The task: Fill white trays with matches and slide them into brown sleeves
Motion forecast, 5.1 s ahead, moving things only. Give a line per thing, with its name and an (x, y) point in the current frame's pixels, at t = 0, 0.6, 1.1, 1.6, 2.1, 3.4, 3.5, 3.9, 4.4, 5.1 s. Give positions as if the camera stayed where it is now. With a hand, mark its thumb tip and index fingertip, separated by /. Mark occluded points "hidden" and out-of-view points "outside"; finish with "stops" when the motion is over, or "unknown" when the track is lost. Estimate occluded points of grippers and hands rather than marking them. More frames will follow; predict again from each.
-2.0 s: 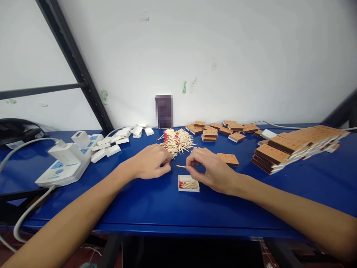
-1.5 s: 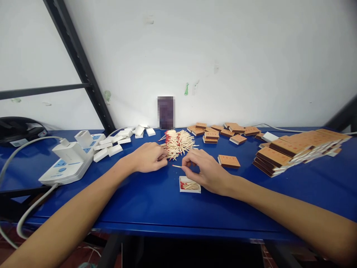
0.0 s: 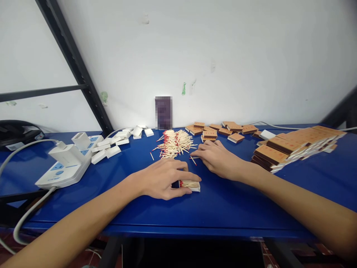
red-tipped match: (195, 158) (190, 164) (187, 161) (181, 174) (181, 181) hidden hidden hidden hidden hidden
red-tipped match: (152, 156) (152, 156) (152, 156) (156, 158) hidden (185, 169) (186, 171) hidden hidden hidden
left hand: (191, 192)/(200, 182) (182, 170)/(186, 164) (150, 156)/(154, 156) (155, 160)/(152, 161) (157, 163)/(156, 165) (185, 172)/(181, 171) (185, 181)/(184, 170) (185, 191)/(181, 176) (185, 179)/(170, 178) (165, 162)/(155, 164)
right hand: (204, 157)/(192, 158) (198, 163)/(195, 167) (194, 163)/(197, 168) (189, 175)/(190, 178) (184, 184)/(186, 184) (189, 170)/(193, 176) (193, 172)/(198, 178) (193, 188)/(193, 180) (192, 192)/(188, 182) (189, 166)/(189, 168)

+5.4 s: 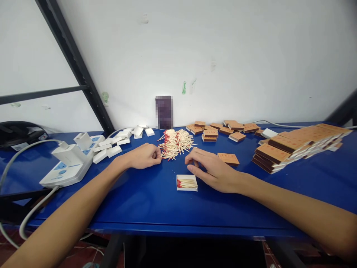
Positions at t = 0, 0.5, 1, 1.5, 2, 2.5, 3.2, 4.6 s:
left hand: (159, 161)/(156, 164) (168, 160)/(164, 163) (182, 161)/(178, 164) (163, 159)/(162, 158) (169, 160)/(168, 162) (175, 164)/(173, 165) (171, 161)/(169, 162) (181, 149)/(179, 155)
right hand: (189, 166)/(188, 169) (185, 163)/(182, 163) (187, 157)/(188, 162) (185, 180)/(188, 181) (187, 168)/(185, 167) (192, 159)/(191, 166) (180, 157)/(178, 156) (174, 160)/(175, 164)

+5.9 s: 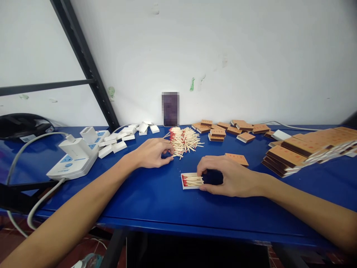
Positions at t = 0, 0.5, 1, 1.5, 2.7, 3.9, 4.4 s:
left hand: (172, 158)/(170, 156) (172, 162)/(171, 163) (171, 166)/(170, 167) (173, 164)/(171, 166) (178, 162)/(176, 165) (187, 166)/(185, 170) (187, 168)/(179, 165)
right hand: (200, 187)/(200, 180) (200, 188)/(196, 180) (199, 168)/(193, 165) (182, 165)/(186, 166) (201, 168)/(205, 170) (199, 159)/(201, 162) (201, 174)/(208, 179)

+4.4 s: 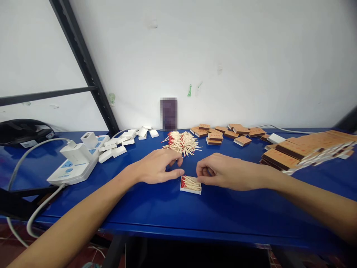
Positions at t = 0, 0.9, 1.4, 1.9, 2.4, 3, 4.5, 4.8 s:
small bunch of matches: hidden hidden hidden hidden (179, 153) (190, 167) hidden hidden
left hand: (185, 172)/(178, 169) (176, 161)/(168, 166) (185, 179)/(171, 181) (167, 156)/(169, 157) (170, 158)/(171, 159) (171, 162)/(175, 158) (168, 158)/(171, 158) (172, 162)/(170, 164)
right hand: (199, 178)/(206, 183) (196, 188)/(196, 185) (195, 178)/(188, 178) (187, 162)/(188, 162) (181, 158)/(185, 162) (195, 168)/(200, 174) (199, 176)/(200, 177) (203, 170)/(208, 175)

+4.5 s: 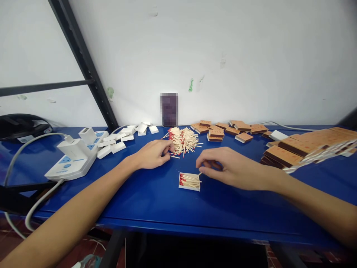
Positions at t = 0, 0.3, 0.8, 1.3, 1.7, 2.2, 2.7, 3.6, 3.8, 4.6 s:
brown matchbox sleeve: hidden hidden hidden hidden hidden hidden hidden (230, 160) (220, 174) (208, 177)
red-tipped match: (175, 157) (176, 160) (182, 159) (182, 161) (188, 165) hidden hidden hidden hidden hidden
left hand: (169, 155)/(171, 154) (172, 159)/(171, 160) (178, 156)/(177, 156) (178, 160)/(175, 162) (185, 165)/(180, 169) (185, 173)/(179, 173) (189, 175)/(178, 175) (194, 186)/(182, 176) (192, 193)/(185, 176) (196, 192)/(186, 176)
right hand: (200, 172)/(201, 174) (204, 167)/(209, 172) (200, 161)/(197, 161) (195, 167)/(193, 168) (203, 164)/(203, 167) (202, 176)/(196, 177) (195, 176)/(188, 173) (235, 167)/(227, 161) (225, 182)/(213, 171) (209, 187)/(200, 170)

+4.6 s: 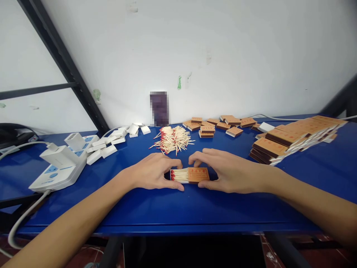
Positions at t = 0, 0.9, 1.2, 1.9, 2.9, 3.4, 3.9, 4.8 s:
white matchbox tray: (180, 176) (187, 175) hidden hidden hidden hidden hidden hidden
brown matchbox sleeve: (199, 174) (189, 175) (189, 175) (273, 140) (268, 143) (272, 140) hidden hidden
brown matchbox sleeve: (208, 129) (208, 129) (208, 129) (208, 129) (208, 129) (208, 129) (204, 132) (196, 137)
left hand: (187, 191)/(178, 175) (191, 195)/(192, 164) (192, 192)/(192, 162) (185, 176)/(185, 172) (182, 178)/(184, 174) (181, 178)/(184, 175) (137, 133)/(139, 132) (140, 136)/(140, 130)
right hand: (200, 185)/(192, 168) (191, 187)/(181, 172) (190, 186)/(181, 176) (271, 144)/(271, 143) (269, 155)/(251, 140) (278, 155)/(240, 131) unknown

